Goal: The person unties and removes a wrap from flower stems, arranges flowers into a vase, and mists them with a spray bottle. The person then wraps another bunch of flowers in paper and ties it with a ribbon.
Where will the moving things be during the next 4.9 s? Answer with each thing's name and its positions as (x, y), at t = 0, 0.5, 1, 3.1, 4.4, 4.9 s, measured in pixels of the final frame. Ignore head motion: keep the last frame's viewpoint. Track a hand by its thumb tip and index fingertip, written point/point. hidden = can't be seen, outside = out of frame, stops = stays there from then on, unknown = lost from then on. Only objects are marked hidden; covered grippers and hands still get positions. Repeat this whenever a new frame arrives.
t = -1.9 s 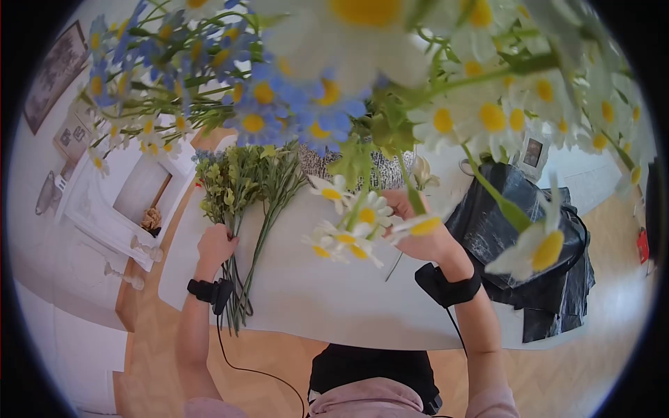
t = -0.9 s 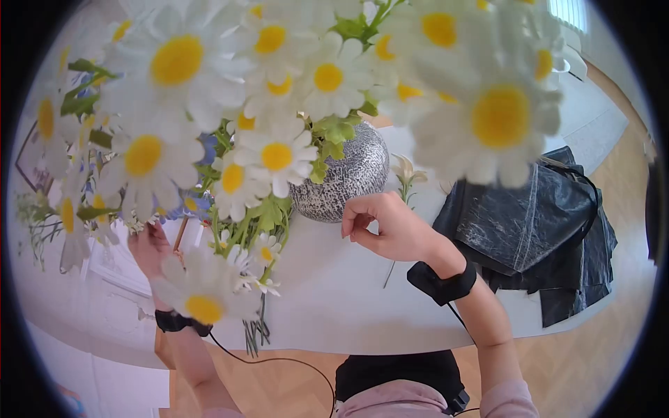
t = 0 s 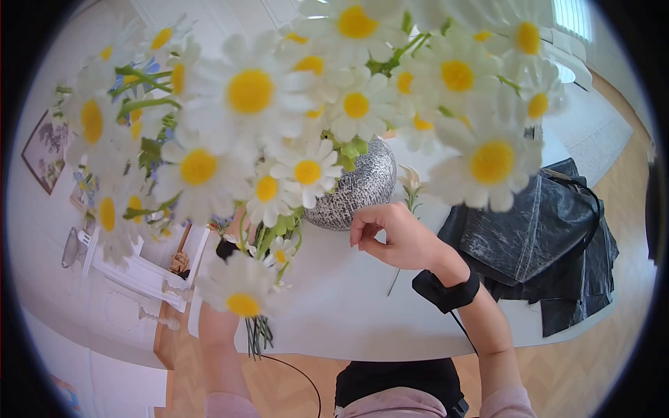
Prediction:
white daisy stem: (86, 134) (122, 117) (124, 133) (111, 141) stops
left hand: (221, 301)/(219, 289) (303, 200)/(304, 188) (301, 195)/(299, 181) unknown
right hand: (369, 239)/(361, 240) (365, 244)/(356, 235) (359, 249)/(356, 229) (365, 250)/(359, 247) (353, 255)/(349, 257) (358, 258)/(353, 258)

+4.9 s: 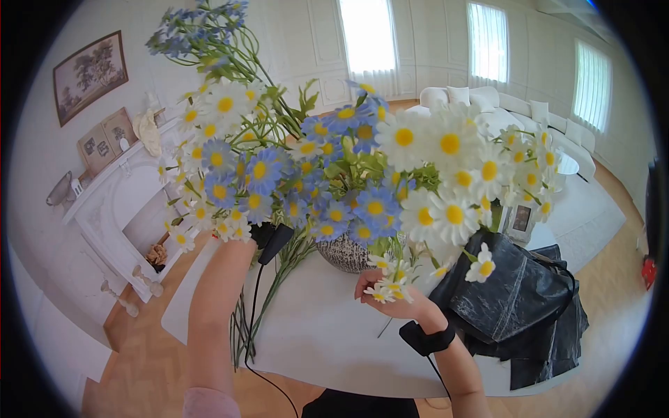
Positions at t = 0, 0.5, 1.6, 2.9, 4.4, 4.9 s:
white daisy stem: hidden hidden hidden hidden (107, 95) (126, 61)
right hand: (368, 296)/(363, 295) (368, 294)/(364, 294) (388, 264)/(401, 229) (377, 310)/(373, 300) (371, 321)/(369, 313) (369, 318)/(367, 311)

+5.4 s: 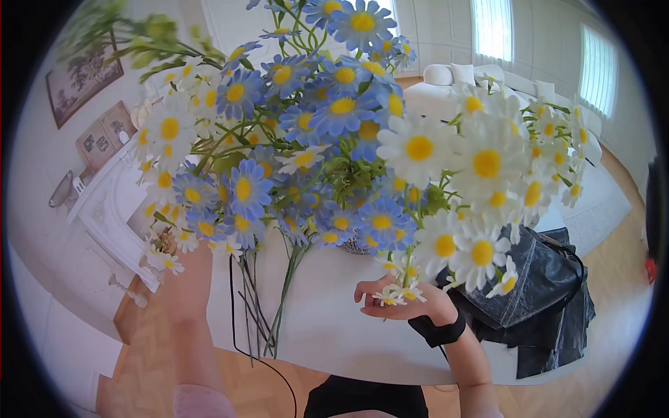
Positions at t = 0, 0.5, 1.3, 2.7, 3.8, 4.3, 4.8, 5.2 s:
white daisy stem: (125, 37) (211, 66) (201, 120) stops
blue daisy stem: hidden hidden hidden (182, 41) (185, 20) (207, 58) (283, 41) (352, 38)
left hand: (200, 253)/(191, 239) (237, 245)/(222, 231) (251, 236)/(244, 227) (242, 240)/(244, 239) (238, 202)/(238, 200) (243, 193)/(242, 190) (266, 217)/(263, 214) (269, 222)/(265, 217)
right hand: (370, 308)/(370, 300) (368, 307)/(367, 298) (365, 307)/(362, 298) (364, 310)/(362, 302) (366, 308)/(363, 299) (365, 307)/(363, 299) (361, 296)/(360, 288) (371, 316)/(370, 308)

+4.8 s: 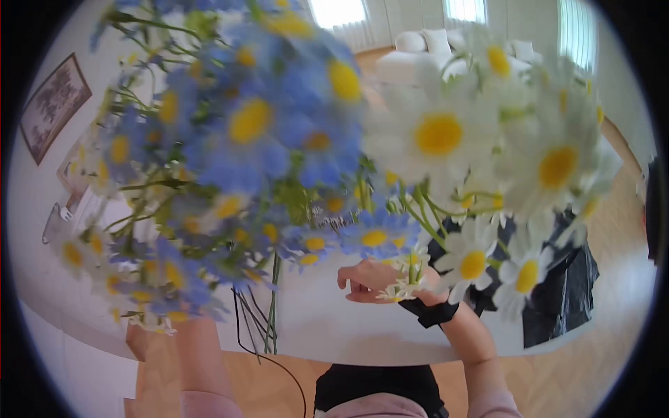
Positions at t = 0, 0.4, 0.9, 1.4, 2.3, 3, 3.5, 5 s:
blue daisy stem: (225, 22) (301, 4) (389, 4) hidden hidden hidden hidden hidden
left hand: (244, 210)/(241, 207) (248, 214)/(244, 210) (233, 178)/(228, 172) (230, 209)/(224, 203) (241, 257)/(232, 248) (242, 252)/(229, 240) (233, 250)/(219, 248) unknown
right hand: (347, 280)/(344, 271) (362, 297)/(360, 290) (350, 298)/(347, 288) (351, 300)/(347, 289) (353, 304)/(350, 290) (353, 304)/(350, 290) (354, 304)/(349, 290) (351, 305)/(347, 295)

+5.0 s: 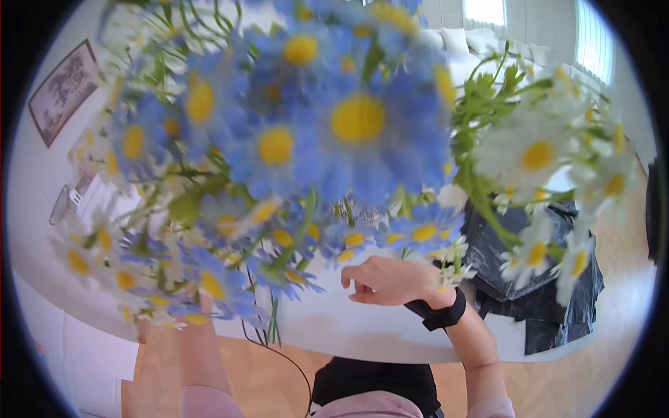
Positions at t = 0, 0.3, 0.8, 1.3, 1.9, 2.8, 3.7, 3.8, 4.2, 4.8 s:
right hand: (355, 297)/(352, 287) (354, 297)/(353, 287) (353, 297)/(350, 285) (352, 299)/(351, 288) (353, 300)/(351, 286) (352, 304)/(352, 292) (410, 199)/(408, 180) (415, 215)/(412, 197) (418, 245)/(413, 224) (393, 262)/(385, 239)

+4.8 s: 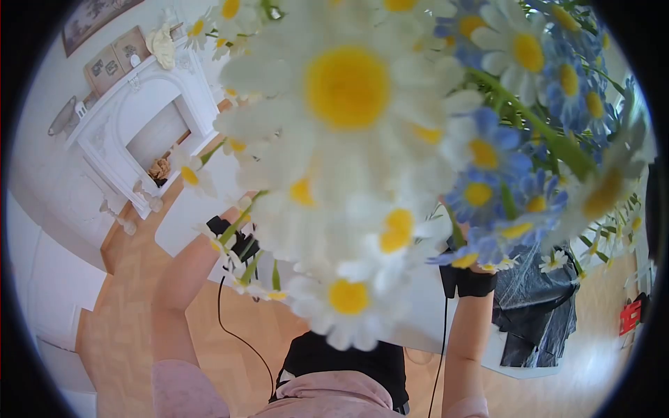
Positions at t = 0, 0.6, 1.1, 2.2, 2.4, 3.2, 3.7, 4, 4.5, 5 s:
right hand: (429, 240)/(426, 217) (429, 211)/(426, 190) (434, 179)/(432, 158) (434, 211)/(435, 195) unknown

